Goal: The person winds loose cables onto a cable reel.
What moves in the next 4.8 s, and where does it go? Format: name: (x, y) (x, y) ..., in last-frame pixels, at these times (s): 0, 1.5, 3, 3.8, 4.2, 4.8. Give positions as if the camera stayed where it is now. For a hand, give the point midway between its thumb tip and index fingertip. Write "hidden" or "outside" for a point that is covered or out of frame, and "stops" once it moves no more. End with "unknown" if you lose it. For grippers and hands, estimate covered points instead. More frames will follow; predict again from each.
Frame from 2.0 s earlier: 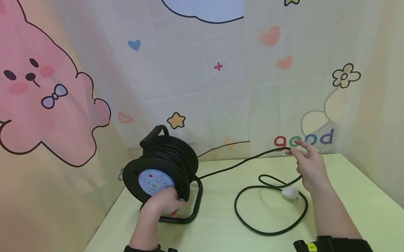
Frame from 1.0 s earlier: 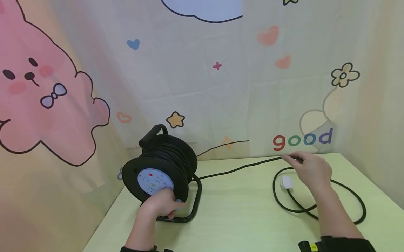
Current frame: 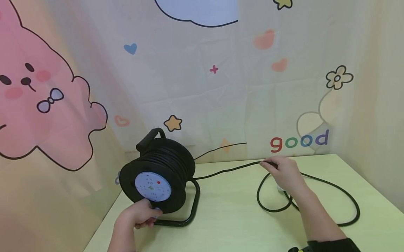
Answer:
black power cable with white plug: (284, 183) (270, 178) (264, 176) (266, 178) (266, 177) (258, 178)
left hand: (164, 212) (138, 189) (134, 175) stops
right hand: (260, 162) (224, 168) (213, 177) (253, 170) (259, 168) (256, 169)

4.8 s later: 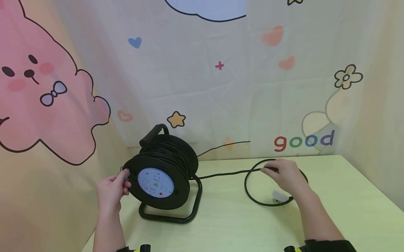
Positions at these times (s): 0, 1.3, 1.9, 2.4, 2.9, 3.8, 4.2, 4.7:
black power cable with white plug: (262, 178) (258, 176) (252, 177) (249, 176) (249, 174) stops
left hand: (137, 171) (150, 163) (168, 168) (179, 177) (187, 182) stops
right hand: (261, 168) (234, 170) (224, 171) (216, 173) (208, 176) (235, 176) (244, 167) (258, 168)

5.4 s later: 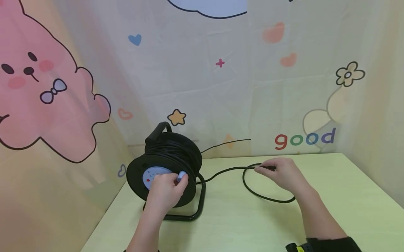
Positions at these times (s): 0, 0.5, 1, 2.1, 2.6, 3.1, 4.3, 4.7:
black power cable with white plug: (251, 175) (252, 175) (249, 171) hidden (259, 180) (268, 185) (258, 192) (249, 195)
left hand: (185, 180) (189, 187) (190, 195) (187, 199) (186, 199) (186, 200) (166, 207) (157, 203)
right hand: (255, 168) (246, 173) (232, 176) unknown

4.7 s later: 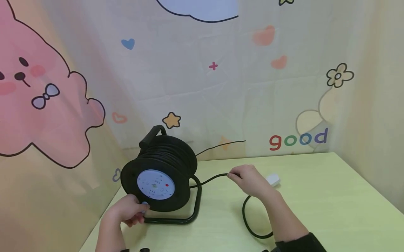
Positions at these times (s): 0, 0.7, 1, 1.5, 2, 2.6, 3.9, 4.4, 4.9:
black power cable with white plug: (244, 196) (219, 200) (212, 202) (214, 202) (238, 190) (264, 184) (249, 190) (239, 200) (229, 207)
left hand: (153, 207) (140, 194) (137, 188) (138, 186) (137, 184) (137, 183) (146, 167) (161, 167) (172, 175)
right hand: (230, 175) (210, 177) (206, 179) (209, 184) (235, 174) (260, 168) (233, 164) (219, 169) (209, 174)

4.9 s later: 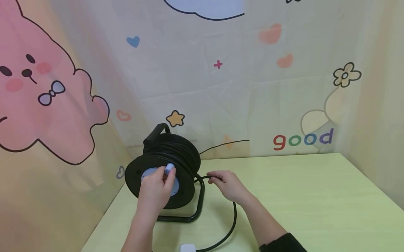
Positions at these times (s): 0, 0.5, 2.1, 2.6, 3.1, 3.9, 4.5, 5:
black power cable with white plug: (232, 206) (234, 207) (250, 168) (237, 173) (223, 179) (215, 184) (227, 179) (232, 181)
left hand: (176, 173) (177, 175) (181, 177) (185, 183) (188, 193) (187, 201) stops
right hand: (212, 173) (216, 174) (254, 165) unknown

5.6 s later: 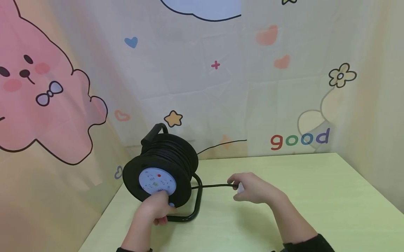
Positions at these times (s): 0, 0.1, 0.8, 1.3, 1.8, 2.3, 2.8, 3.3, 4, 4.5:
black power cable with white plug: (221, 185) (220, 186) (205, 189) (195, 196) (185, 203) (185, 203) (185, 203) hidden hidden hidden
left hand: (178, 206) (175, 206) (153, 203) (142, 196) (140, 193) (136, 188) (135, 180) (139, 169) (147, 163) (164, 166)
right hand: (233, 185) (233, 186) (211, 184) (200, 191) (204, 189) (196, 166) (200, 159) (198, 162) stops

